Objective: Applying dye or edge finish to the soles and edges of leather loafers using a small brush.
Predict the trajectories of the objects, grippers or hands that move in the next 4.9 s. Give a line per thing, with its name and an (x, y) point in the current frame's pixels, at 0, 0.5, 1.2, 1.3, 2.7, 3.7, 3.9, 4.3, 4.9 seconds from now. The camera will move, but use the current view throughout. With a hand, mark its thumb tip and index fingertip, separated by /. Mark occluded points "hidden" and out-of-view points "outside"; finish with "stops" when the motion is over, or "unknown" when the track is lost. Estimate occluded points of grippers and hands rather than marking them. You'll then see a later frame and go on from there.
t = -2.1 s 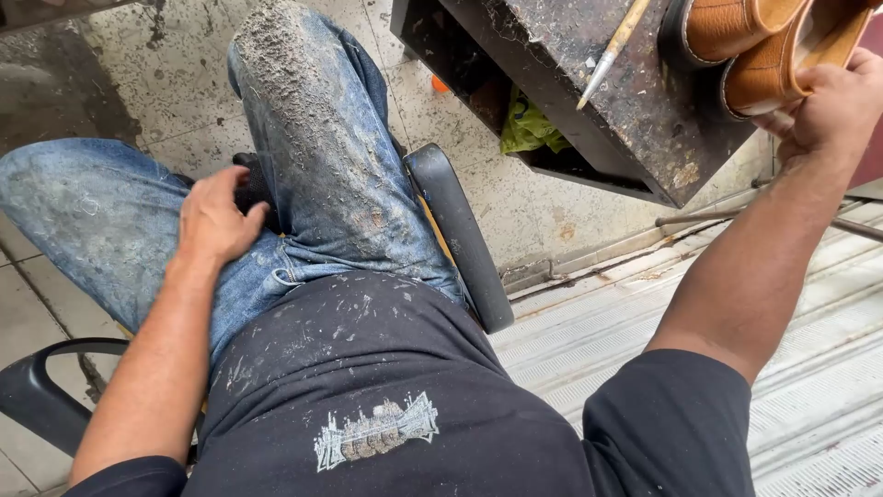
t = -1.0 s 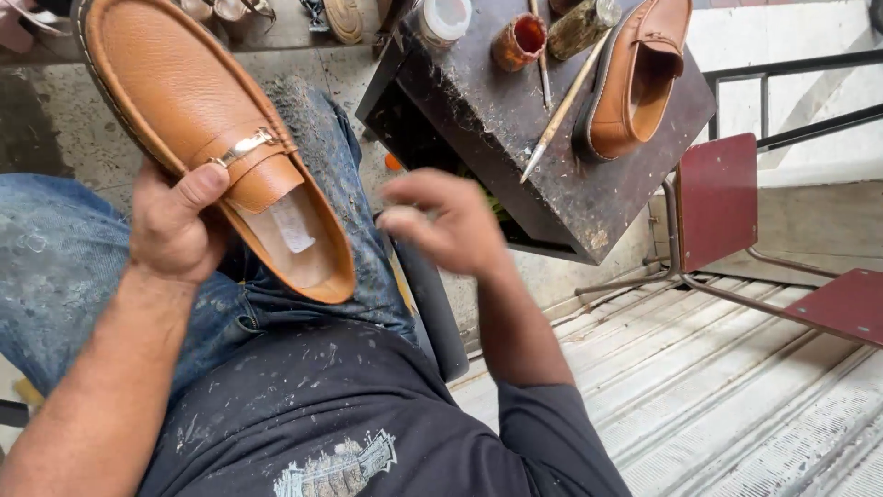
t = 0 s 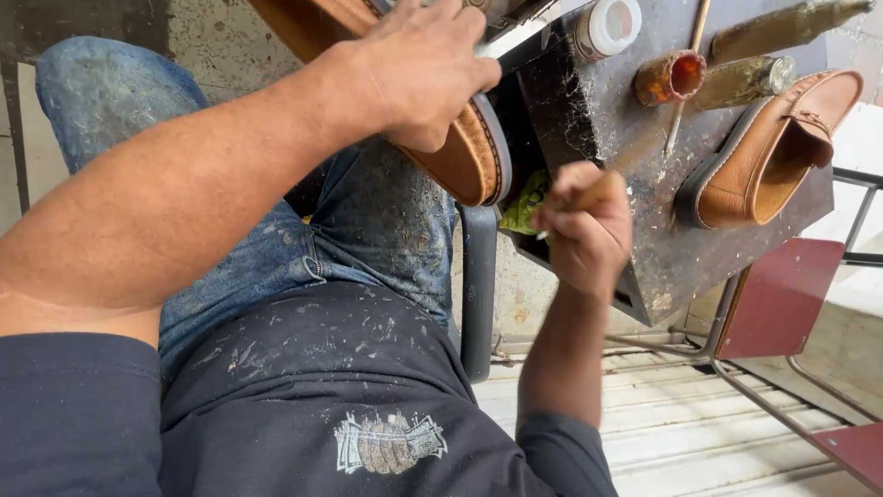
tan leather loafer: (393, 76) (390, 70) (417, 72) (414, 78) (411, 47) (415, 49) (414, 44) (412, 45) (417, 49)
long wooden-handled paintbrush: (607, 177) (592, 91) (592, 84) (583, 93) (862, 114) (830, 45) (784, 76) (733, 121) (635, 151)
left hand: (440, 116)/(477, 83) (433, 189)/(475, 94) (453, 116)/(453, 117) (454, 116)/(444, 123) (413, 185)/(450, 123) (415, 174)/(455, 117) (424, 157)/(455, 117) (426, 145)/(440, 122) (427, 122)/(440, 118)
right hand: (556, 221)/(581, 217) (520, 148)/(522, 134) (507, 162)/(510, 143) (502, 167)/(506, 149) (764, 105)/(734, 76) (678, 20)/(702, 11) (676, 42)/(704, 38) (694, 64)/(685, 98) (493, 93)/(510, 88)

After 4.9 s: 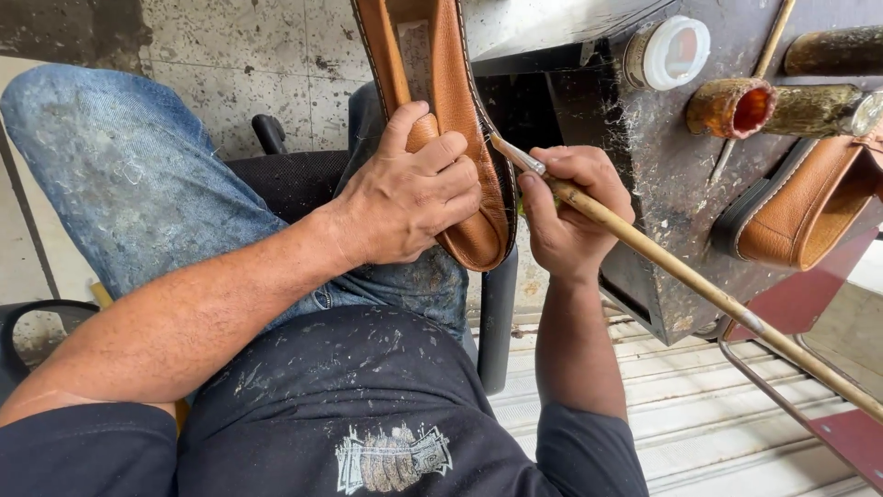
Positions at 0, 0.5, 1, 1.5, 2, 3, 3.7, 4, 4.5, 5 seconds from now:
long wooden-handled paintbrush: (690, 276) (677, 262) (681, 216) (693, 241) (682, 249) (704, 170) (697, 192) (697, 178) (694, 189) (688, 231)
right hand: (526, 168)/(547, 170) (513, 153)/(528, 153) (503, 122)/(522, 122) (515, 160)/(532, 182) (507, 142)/(528, 143) (535, 148)/(548, 150) (528, 159)/(545, 162) (530, 157)/(545, 160) (523, 155)/(533, 164) (514, 150)/(523, 160)

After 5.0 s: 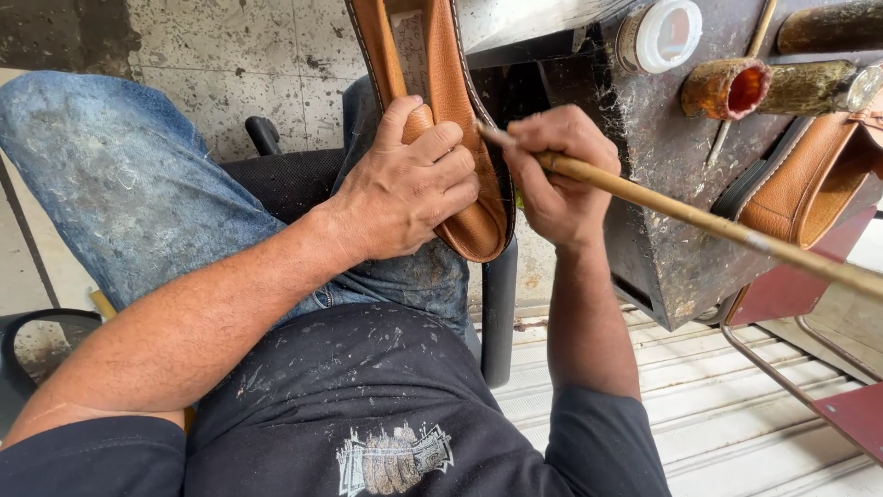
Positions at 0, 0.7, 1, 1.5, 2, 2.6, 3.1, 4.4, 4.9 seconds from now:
tan leather loafer: (433, 104) (424, 102) (429, 104) (427, 100) (425, 100) (428, 88) (431, 133) (429, 145) (425, 143)
long wooden-handled paintbrush: (686, 213) (638, 280) (648, 279) (677, 233) (689, 229) (716, 114) outside (773, 193) (676, 201)
left hand: (446, 184)/(459, 181) (453, 173)/(452, 178) (448, 178)/(452, 185) (448, 172)/(456, 182) (455, 191)/(459, 182) (444, 183)/(454, 187) (387, 181)/(487, 159) (420, 146)/(407, 183) (437, 165)/(427, 173)
right hand: (508, 139)/(518, 148) (531, 136)/(546, 147) (498, 141)/(512, 148) (537, 63)/(567, 72) (488, 118)/(508, 122) outside (749, 81)/(761, 75) (765, 151)/(720, 150) (503, 137)/(535, 131)

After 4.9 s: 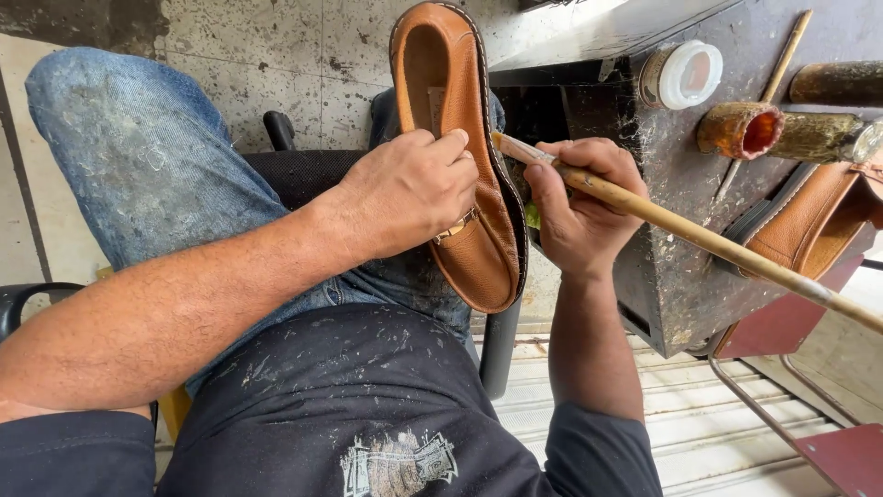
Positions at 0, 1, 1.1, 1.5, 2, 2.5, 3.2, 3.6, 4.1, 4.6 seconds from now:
tan leather loafer: (458, 157) (458, 158) (457, 158) (456, 156) (459, 160) (457, 160) (457, 157) (456, 156) (459, 165) (462, 176)
long wooden-handled paintbrush: (697, 235) (700, 132) (700, 131) (696, 173) (698, 162) (696, 149) (700, 189) (674, 189) (697, 28) (614, 68)
left hand: (468, 179)/(456, 185) (461, 186)/(450, 197) (459, 182)/(449, 194) (457, 186)/(461, 187) (459, 186)/(462, 190) (460, 187)/(463, 189) (459, 187)/(464, 187) (460, 184)/(463, 188) (463, 182)/(459, 182) (486, 154)/(462, 29)
right hand: (535, 159)/(566, 157) (511, 59)/(531, 58) (509, 57)/(529, 60) (503, 129)/(518, 135) (502, 48)/(522, 53) (522, 153)/(534, 154) (509, 87)/(533, 90) (502, 54)/(515, 61) (563, 151)/(583, 139) (535, 150)/(524, 134)

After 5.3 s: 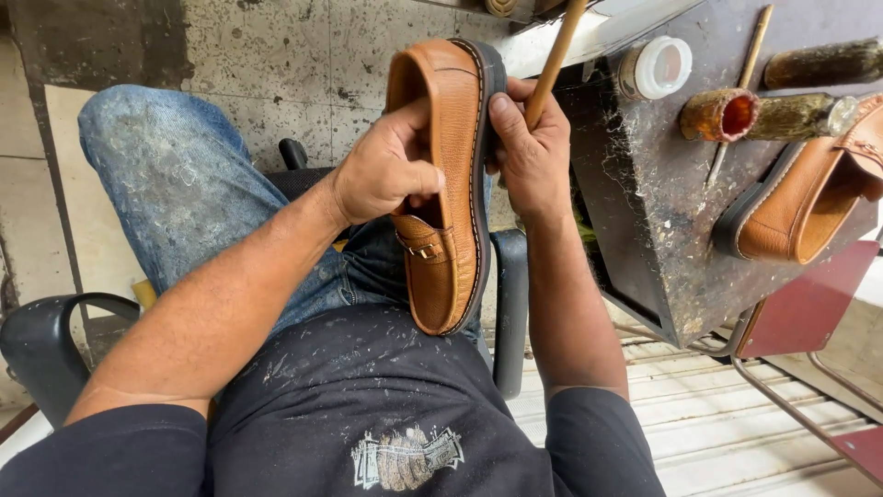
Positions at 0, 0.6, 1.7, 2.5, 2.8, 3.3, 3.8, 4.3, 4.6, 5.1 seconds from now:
tan leather loafer: (444, 186) (441, 187) (448, 145) (449, 114) (449, 110) (424, 92) (425, 92) (435, 112) stops
long wooden-handled paintbrush: (555, 62) (543, 88) (617, 147) (737, 196) (826, 206) (878, 122) (842, 127) (744, 213) (695, 225) (675, 177)
left hand: (445, 181)/(473, 123) (428, 234)/(465, 219) (424, 199)/(457, 130) (505, 170)/(505, 173) (506, 169)/(492, 182) (488, 169)/(493, 171) (488, 181)/(493, 169) (474, 167)/(479, 176) (476, 169)/(471, 182) (477, 175)/(476, 184)
right hand: (497, 99)/(495, 94) (494, 109)/(494, 98) (546, 259)/(535, 193) (702, 208)/(635, 181) (765, 139)/(739, 134) (689, 74)/(699, 60) (732, 76)/(758, 73) (706, 175)/(693, 176) (565, 184)/(594, 179) (524, 140)/(547, 136)

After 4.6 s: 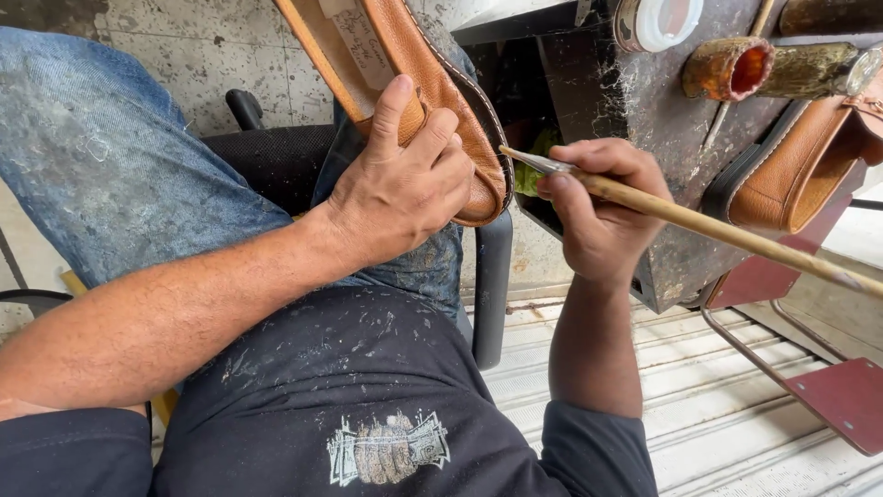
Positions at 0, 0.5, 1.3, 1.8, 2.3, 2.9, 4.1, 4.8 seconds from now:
tan leather loafer: (403, 83) (399, 79) (397, 81) (401, 83) (400, 83) (390, 78) (351, 65) (340, 67)
long wooden-handled paintbrush: (697, 222) (679, 167) (698, 154) (695, 171) (690, 182) (678, 232) outside (882, 99)
left hand: (447, 151)/(442, 163) (448, 158)/(448, 166) (451, 160)/(447, 164) (447, 157)/(444, 171) (453, 158)/(450, 165) (449, 167)/(449, 179) (468, 169)/(506, 159) (496, 166)/(496, 160)
right hand: (550, 167)/(585, 165) (503, 114)/(531, 112) (529, 150)/(537, 164) (522, 143)/(546, 148) (521, 134)/(535, 140) (483, 114)/(501, 120) (729, 30)/(759, 18) (784, 34)/(785, 39)

